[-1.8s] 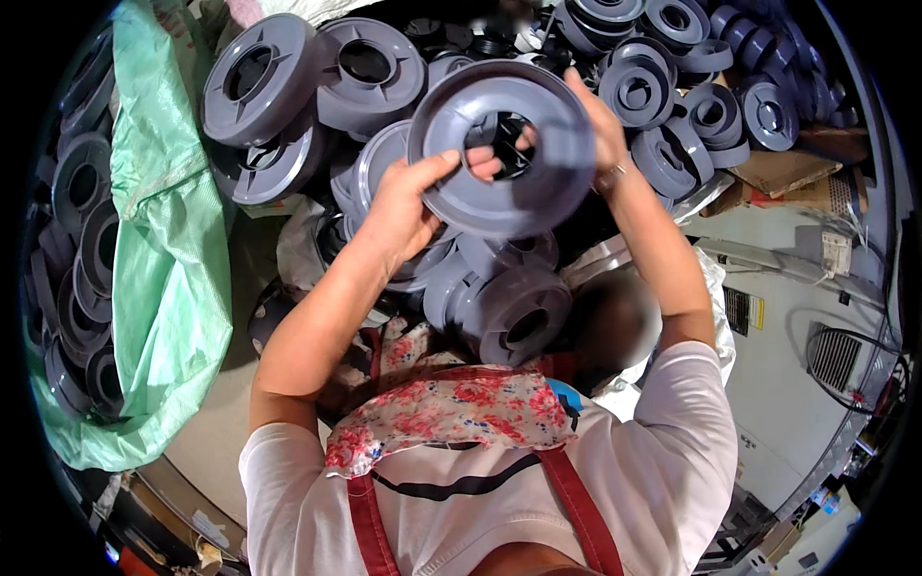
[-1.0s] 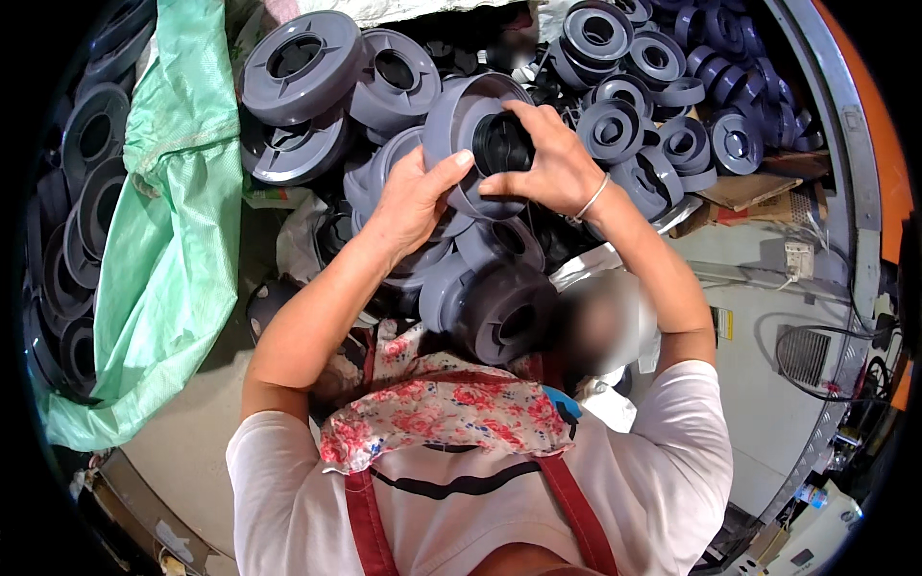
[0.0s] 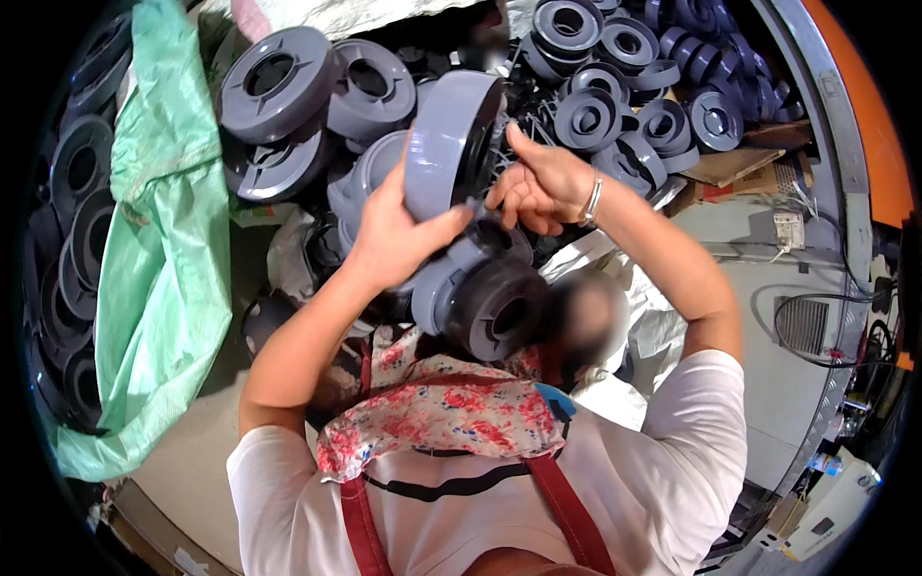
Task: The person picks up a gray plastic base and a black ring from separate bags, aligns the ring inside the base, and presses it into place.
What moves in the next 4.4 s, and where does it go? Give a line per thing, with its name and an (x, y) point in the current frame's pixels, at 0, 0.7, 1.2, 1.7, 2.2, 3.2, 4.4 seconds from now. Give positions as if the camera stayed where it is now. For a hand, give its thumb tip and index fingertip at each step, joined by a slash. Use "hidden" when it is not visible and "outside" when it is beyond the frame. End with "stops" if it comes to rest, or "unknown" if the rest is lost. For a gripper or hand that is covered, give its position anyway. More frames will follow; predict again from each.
gray plastic base: (451, 147) (437, 256) (437, 256) (437, 256) (437, 256) hidden hidden
black ring: (478, 156) (436, 240) (436, 240) (436, 240) hidden hidden hidden
gray plastic base: hidden (450, 125) (434, 131) (452, 159) (433, 153) (414, 249) (414, 249)
black ring: hidden hidden hidden (477, 161) (456, 150) (422, 248) (422, 248)
stack of gray plastic bases: (277, 108) (277, 108) (277, 108) (277, 108) (277, 108) (295, 84) hidden
left hand: (462, 212)/(438, 149) (436, 139)/(432, 126) (438, 135)/(445, 135) (433, 155)/(450, 138) (436, 180)/(439, 145) (244, 179)/(271, 159) (91, 317)/(93, 260)
right hand: (501, 140)/(500, 192) (529, 110)/(526, 122) (540, 165)/(544, 161) (495, 193)/(470, 120) (467, 188)/(494, 138) (297, 34)/(351, 16) outside

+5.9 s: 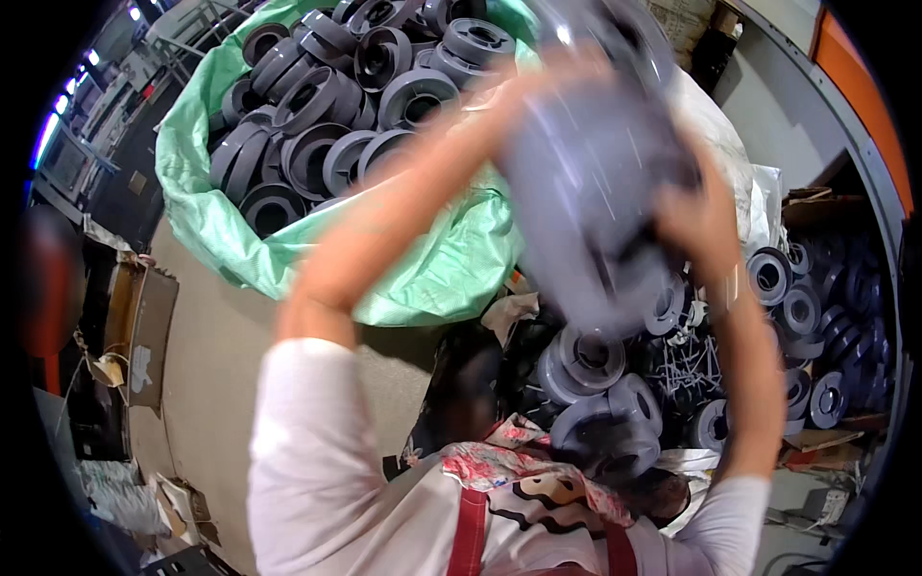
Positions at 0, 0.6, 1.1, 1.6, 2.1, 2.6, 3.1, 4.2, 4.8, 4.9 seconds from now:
gray plastic base: (588, 357) (601, 350) (601, 333) (607, 371) (686, 359) hidden hidden hidden hidden hidden
black ring: (591, 351) (604, 346) (602, 328) (605, 364) (685, 346) hidden hidden hidden hidden hidden
left hand: (583, 117)/(592, 97) (577, 323)/(556, 326) (576, 320)/(571, 325) (575, 362)/(582, 375) (642, 359)/(666, 351) (167, 23)/(203, 5) (630, 348)/(629, 345) (600, 336)/(599, 336) (596, 338)/(595, 336) (603, 340)/(602, 339)
right hand: (646, 185)/(646, 110) (655, 344)/(681, 321) (665, 392)/(666, 395) (667, 444)/(650, 438) (723, 454)/(714, 436) outside (647, 317)/(676, 298) (756, 351)/(779, 361) (789, 405)/(805, 400) (775, 391)/(798, 372)

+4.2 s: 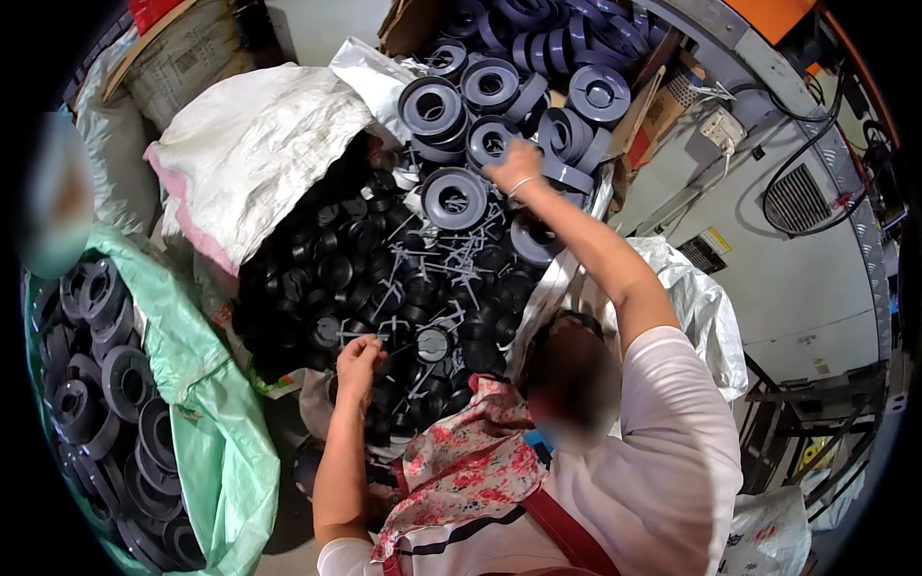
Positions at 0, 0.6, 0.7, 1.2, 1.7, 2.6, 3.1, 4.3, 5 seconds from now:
gray plastic base: hidden hidden hidden hidden hidden hidden hidden (385, 381) (284, 375)
left hand: (375, 342)/(377, 340) (376, 345)/(376, 343) (380, 341)/(381, 339) (304, 342)/(307, 348) (318, 343)/(322, 345) (328, 343)/(329, 343) (339, 346)/(339, 347) (394, 397)/(374, 372) (303, 373)/(302, 369)
right hand: (486, 169)/(515, 144) (576, 144)/(584, 123) (547, 158)/(544, 124) (458, 182)/(461, 137) (534, 69)/(568, 67) (494, 157)/(491, 149) (545, 127)/(550, 113) (426, 335)/(422, 299) (370, 327)/(348, 296)

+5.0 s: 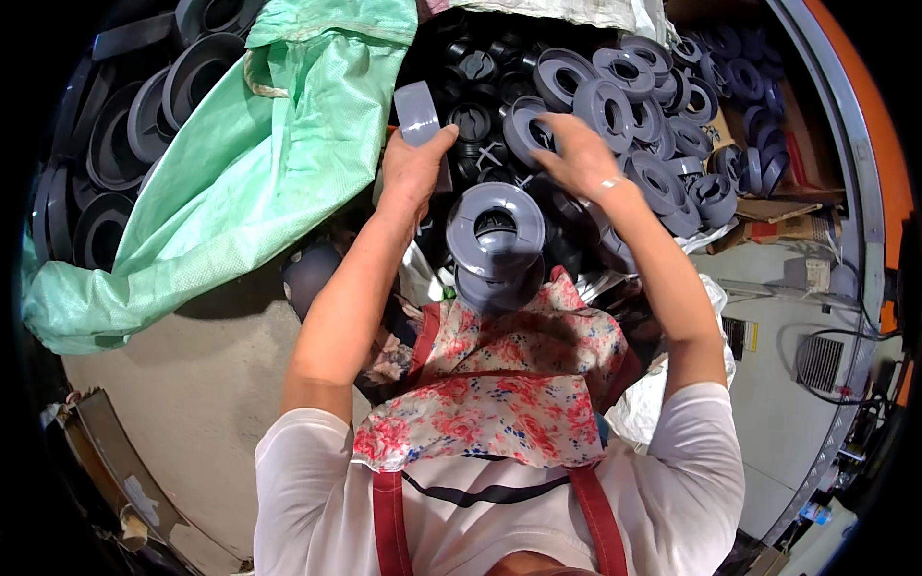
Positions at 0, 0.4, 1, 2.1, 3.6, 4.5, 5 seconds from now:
gray plastic base: (418, 118) (421, 120) (492, 146) (458, 127) (458, 127) hidden hidden
black ring: hidden (475, 126) (514, 152) (475, 146) hidden hidden hidden
gray plastic base: (496, 230) (496, 230) (496, 230) (493, 221) (515, 147) (476, 170) (476, 170)
black ring: hidden hidden hidden hidden (536, 153) (470, 164) hidden
gray plastic base: hidden hidden (546, 67) (546, 67) (546, 67) (480, 73) (449, 100)
left hand: (457, 129)/(439, 129) (449, 121)/(439, 125) (480, 134)/(494, 132) (489, 280)/(497, 251) (501, 127)/(520, 136) (466, 105)/(452, 102) (445, 86)/(452, 97)
right hand: (540, 152)/(548, 114) (476, 143)/(488, 105) (523, 180)/(501, 119) (514, 112)/(524, 76) (543, 177)/(526, 120) (504, 128)/(502, 90) (490, 75)/(505, 76)

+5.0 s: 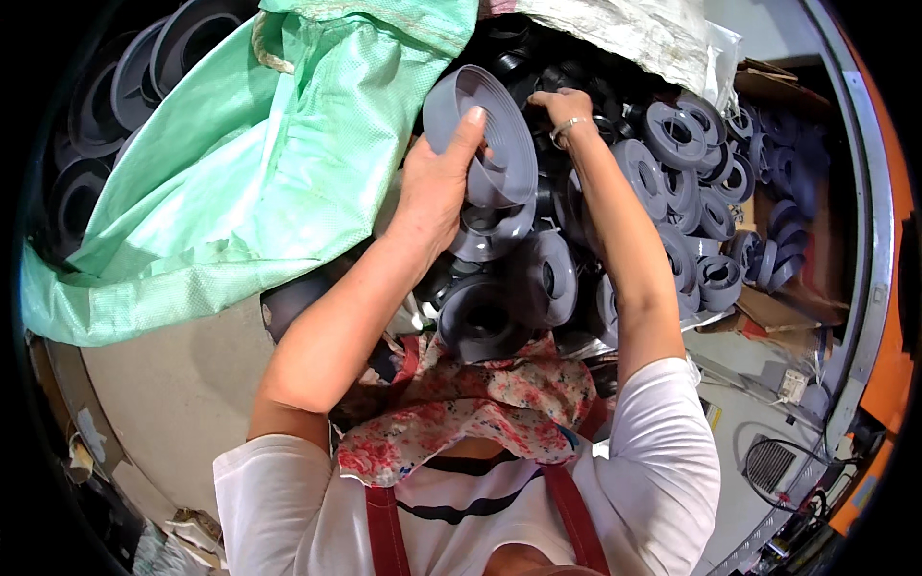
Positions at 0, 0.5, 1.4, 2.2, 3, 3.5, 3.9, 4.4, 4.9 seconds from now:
gray plastic base: (481, 137) (556, 196) (554, 223) (477, 188) (477, 188) (477, 188) (477, 188) (477, 188) hidden
black ring: (545, 95) (573, 184) (577, 221) hidden hidden hidden hidden hidden hidden
gray plastic base: (543, 279) (543, 279) (543, 279) (584, 222) (553, 170) (578, 237) (567, 227) (546, 185) (498, 228)
black ring: hidden hidden hidden hidden (590, 162) (592, 238) (587, 224) (529, 156) (511, 188)
gray plastic base: hidden hidden hidden hidden hidden hidden hidden (616, 219) (590, 141)
left hand: (481, 116)/(484, 125) (540, 180)/(547, 171) (552, 236)/(557, 213) (542, 187)/(532, 157) (554, 171)/(563, 169) (565, 225)/(573, 217) (570, 252)/(572, 217) (531, 268)/(553, 185) (538, 137)/(519, 103)
right hand: (530, 95)/(545, 99) (563, 211)/(591, 136) (563, 238)/(584, 198) (669, 166)/(623, 180) (621, 136)/(619, 135) (588, 273)/(603, 201) (580, 230)/(586, 255) (616, 177)/(611, 180) (675, 100)/(619, 107)

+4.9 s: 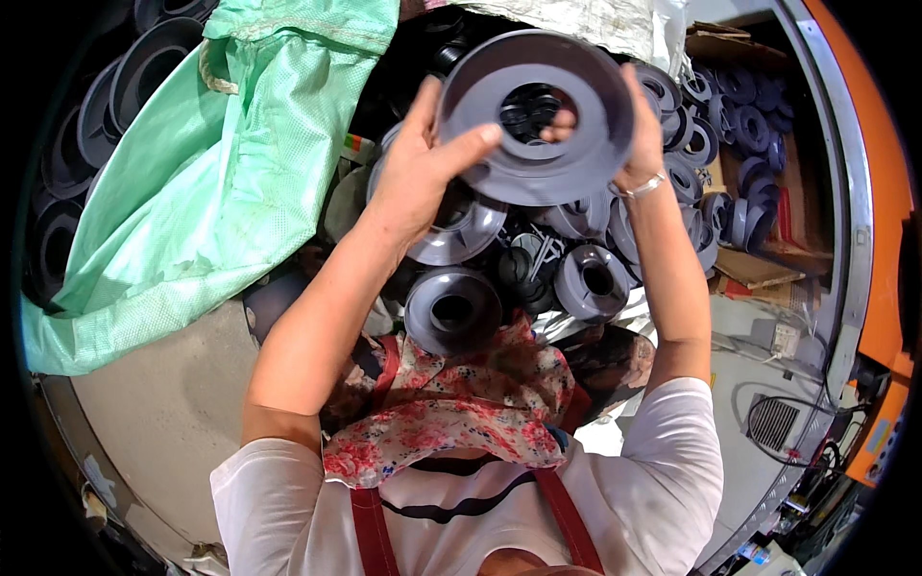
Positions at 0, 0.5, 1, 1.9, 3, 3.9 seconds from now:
gray plastic base: (449, 216) (449, 216) (449, 216) (449, 216) (477, 168) hidden
black ring: (456, 173) (444, 206) hidden hidden hidden hidden
gray plastic base: (534, 118) (468, 102) (528, 173) (515, 173) (515, 171) hidden
black ring: hidden (547, 94) (552, 176) hidden hidden hidden
left hand: (476, 119)/(457, 89) (480, 106)/(471, 97) (514, 174)/(523, 158) (509, 277)/(508, 167) (412, 110)/(425, 116) unknown
right hand: (620, 68)/(564, 82) (544, 107)/(549, 102) (551, 211)/(561, 127) (556, 212)/(571, 141) (533, 197)/(537, 175) unknown

